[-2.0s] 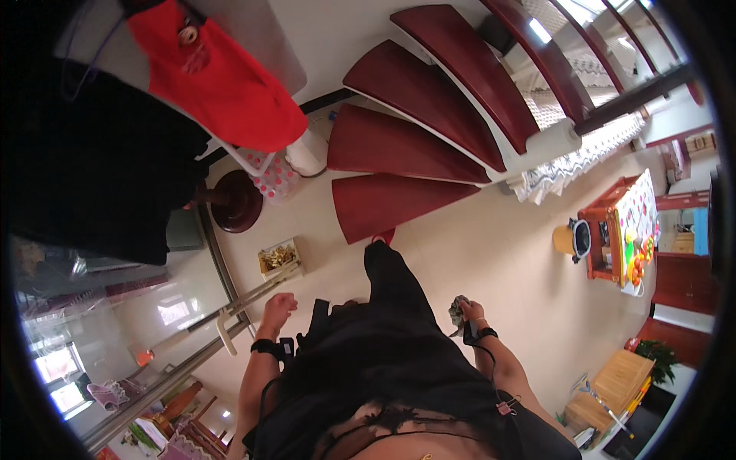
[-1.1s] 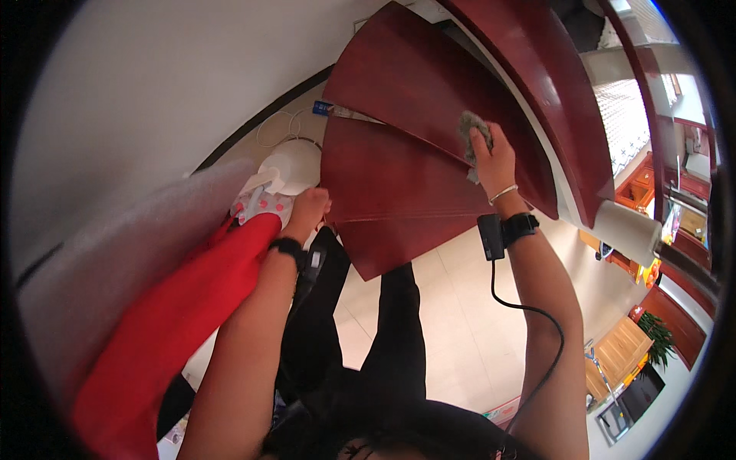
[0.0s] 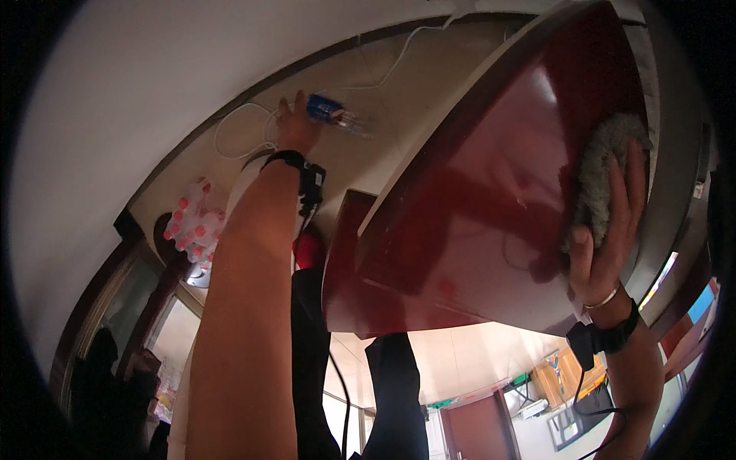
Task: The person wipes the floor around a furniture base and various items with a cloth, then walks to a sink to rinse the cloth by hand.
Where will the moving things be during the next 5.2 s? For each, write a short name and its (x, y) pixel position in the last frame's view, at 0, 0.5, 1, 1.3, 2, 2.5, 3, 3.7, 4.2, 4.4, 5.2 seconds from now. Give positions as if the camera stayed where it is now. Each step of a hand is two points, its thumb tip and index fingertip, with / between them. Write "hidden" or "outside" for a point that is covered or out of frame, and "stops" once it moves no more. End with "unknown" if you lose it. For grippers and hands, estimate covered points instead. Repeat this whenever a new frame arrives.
grey-green cleaning cloth: (603, 170) (613, 186) (583, 154) (580, 132) (533, 257) (423, 411) (392, 420) (418, 402) (386, 411) (383, 416) (357, 416)
clear plastic bottle with blue label: (338, 116) (326, 121) (237, 204) (384, 346) (484, 296) stops
long-handled broom and dustpan set: (277, 318) (277, 318) (277, 318) (277, 318) (277, 318) (277, 318) (277, 318) (277, 332) (289, 378) (283, 382) (261, 370)
left hand: (317, 117)/(300, 92) (318, 137)/(304, 132) (263, 183)/(254, 183) (397, 345)/(375, 330) (430, 413)/(426, 400) (304, 430)/(299, 420) (290, 418)/(272, 410) (276, 424)/(278, 422) (295, 443)/(298, 441) (293, 443)/(297, 441) (260, 429)/(263, 424)
right hand: (585, 227)/(612, 156) (589, 246)/(624, 171) (561, 193)/(587, 147) (563, 160)/(578, 122) (533, 274)/(538, 252) (420, 410)/(428, 404) (385, 421)/(392, 411) (404, 403)/(415, 386) (370, 412)/(381, 399) (366, 415)/(375, 403) (346, 416)/(357, 409)

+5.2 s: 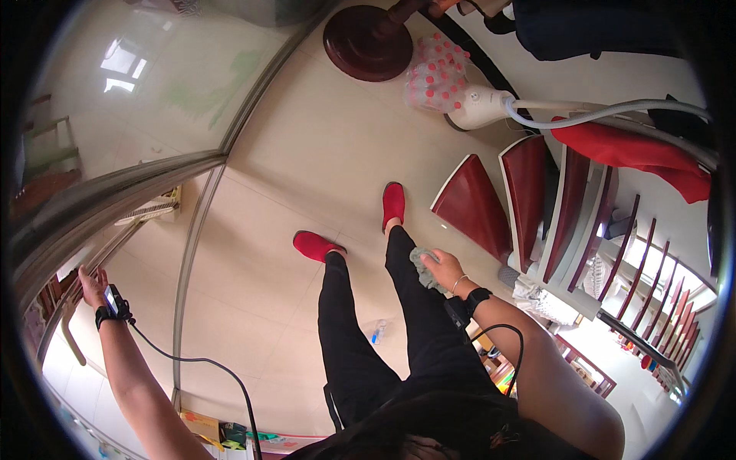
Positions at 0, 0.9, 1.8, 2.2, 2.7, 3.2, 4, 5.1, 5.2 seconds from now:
grey-green cleaning cloth: (425, 267) (454, 140) (452, 89) (403, 110) (290, 224) (378, 79) (321, 49) (348, 17) (347, 26)
shrink-wrapped pack of red-capped water bottles: (437, 75) (437, 75) (437, 78) (391, 109) (277, 179) (248, 205) stops
left hand: (81, 263)/(86, 267) (243, 245)/(239, 241) (302, 177)/(296, 162) (291, 164)/(285, 154) (268, 165)/(260, 154) (255, 162)/(248, 153) (324, 150)/(284, 125) unknown
right hand: (422, 256)/(427, 258) (450, 129)/(455, 117) (445, 80)/(453, 74) (392, 101)/(393, 104) (280, 222)/(275, 224) (372, 72)/(373, 71) (320, 45)/(319, 36) (344, 13)/(354, 5) (343, 28)/(347, 16)

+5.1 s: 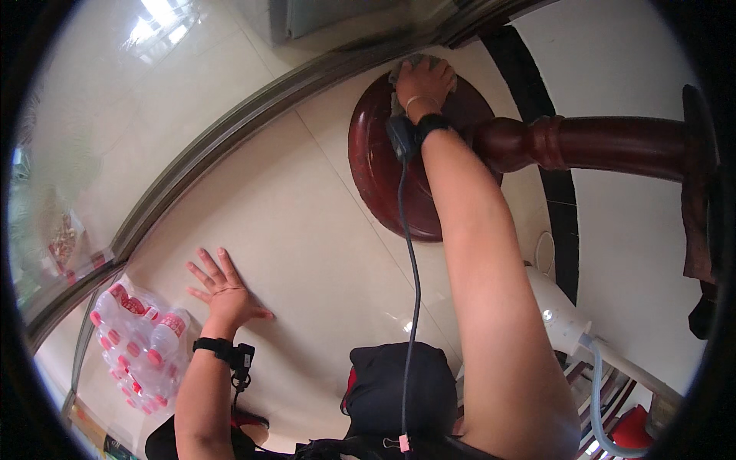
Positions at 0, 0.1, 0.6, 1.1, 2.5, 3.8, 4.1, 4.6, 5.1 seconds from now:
grey-green cleaning cloth: (414, 78) (405, 96) (408, 93) (444, 196) (448, 102) (434, 64) (469, 71) (481, 71) hidden
right hand: (411, 68)/(433, 61) (397, 95)/(414, 75) (399, 93)/(429, 80) (440, 209)/(450, 184) (453, 119)/(440, 99) (426, 72)/(410, 64) (468, 75)/(458, 59) (478, 76)/(479, 58) (511, 173)/(515, 157)

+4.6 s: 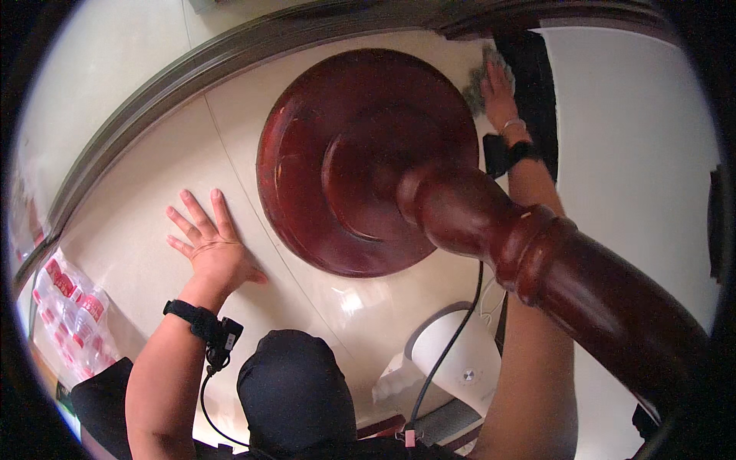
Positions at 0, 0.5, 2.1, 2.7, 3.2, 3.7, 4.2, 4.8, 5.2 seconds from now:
grey-green cleaning cloth: (485, 78) hidden (460, 223) (474, 275) (394, 305) (442, 239) (368, 298) (325, 232) (344, 234)
left hand: (263, 284)/(207, 194) (259, 284)/(206, 195) (257, 276)/(211, 187) (249, 261)/(214, 180) (245, 266)/(206, 183) (248, 267)/(204, 180) (257, 276)/(209, 185) (262, 274)/(210, 184) (267, 278)/(216, 186)
right hand: (480, 83)/(488, 63) (480, 207)/(491, 190) (470, 192)/(480, 175) (478, 263)/(494, 262) (380, 298)/(407, 286) (427, 244)/(441, 225) (372, 300)/(372, 285) (313, 254)/(315, 237) (336, 233)/(337, 223)

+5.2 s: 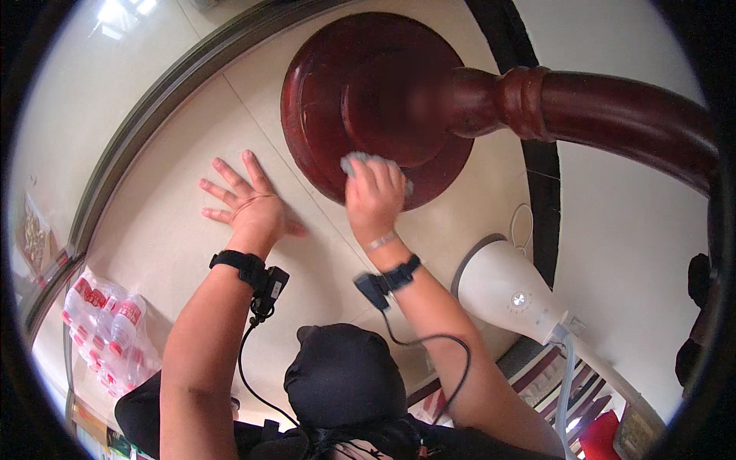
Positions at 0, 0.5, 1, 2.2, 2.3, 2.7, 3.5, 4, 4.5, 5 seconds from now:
grey-green cleaning cloth: (370, 168) (387, 179) (413, 186) (360, 68) (373, 53) (345, 75) (421, 50) (394, 200) (386, 9) (224, 93)
left hand: (305, 233)/(243, 156) (302, 236)/(239, 157) (305, 236)/(243, 157) (299, 237)/(236, 157) (303, 236)/(240, 155) (299, 236)/(235, 158) (300, 237)/(238, 165) (305, 234)/(241, 159) (310, 230)/(252, 153) (302, 218)/(254, 162)
right hand: (363, 169)/(362, 159) (376, 181)/(378, 175) (407, 184)/(410, 172) (331, 49)/(386, 37) (358, 31)/(411, 29) (311, 105)/(353, 68) (428, 54)/(425, 30) (394, 215)/(401, 191) outside (225, 111)/(228, 92)

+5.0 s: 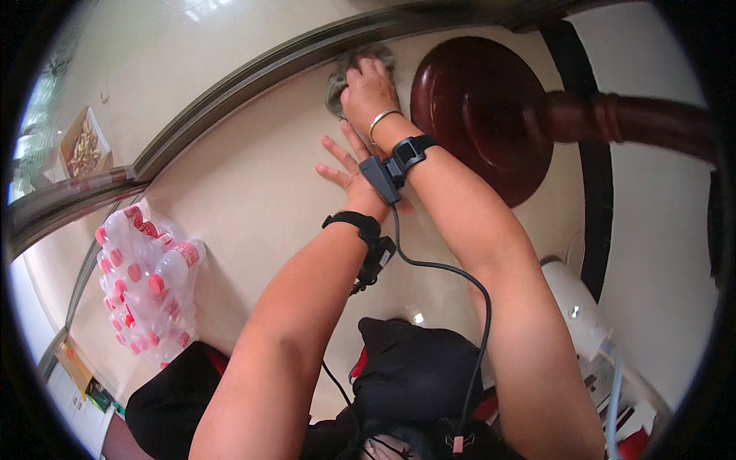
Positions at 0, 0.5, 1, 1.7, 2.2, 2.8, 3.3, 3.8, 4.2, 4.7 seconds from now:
grey-green cleaning cloth: (357, 74) (484, 258) (370, 98) (363, 94) (173, 197) (233, 209) (455, 164) (442, 165) (266, 269) (163, 235)
shrink-wrapped pack of red-capped water bottles: (147, 282) (147, 282) (147, 282) (147, 282) (153, 280) (162, 274) (273, 162) (289, 156) (272, 165) (272, 165)
left hand: (405, 203)/(371, 142) (244, 237)/(261, 208) (72, 306)/(68, 283) (110, 338)/(130, 324) (131, 333)/(150, 309) (130, 309)/(157, 280) (194, 206)/(207, 171) (236, 229)/(236, 194) (140, 243)/(144, 231) (125, 245)/(128, 233)
right hand: (355, 89)/(359, 74) (473, 270)/(482, 249) (337, 139)/(351, 91) (349, 118)/(354, 88) (170, 210)/(175, 206) (227, 221)/(226, 216) (455, 151)/(452, 158) (465, 147)/(459, 147) (267, 298)/(259, 262) (170, 267)/(160, 240)

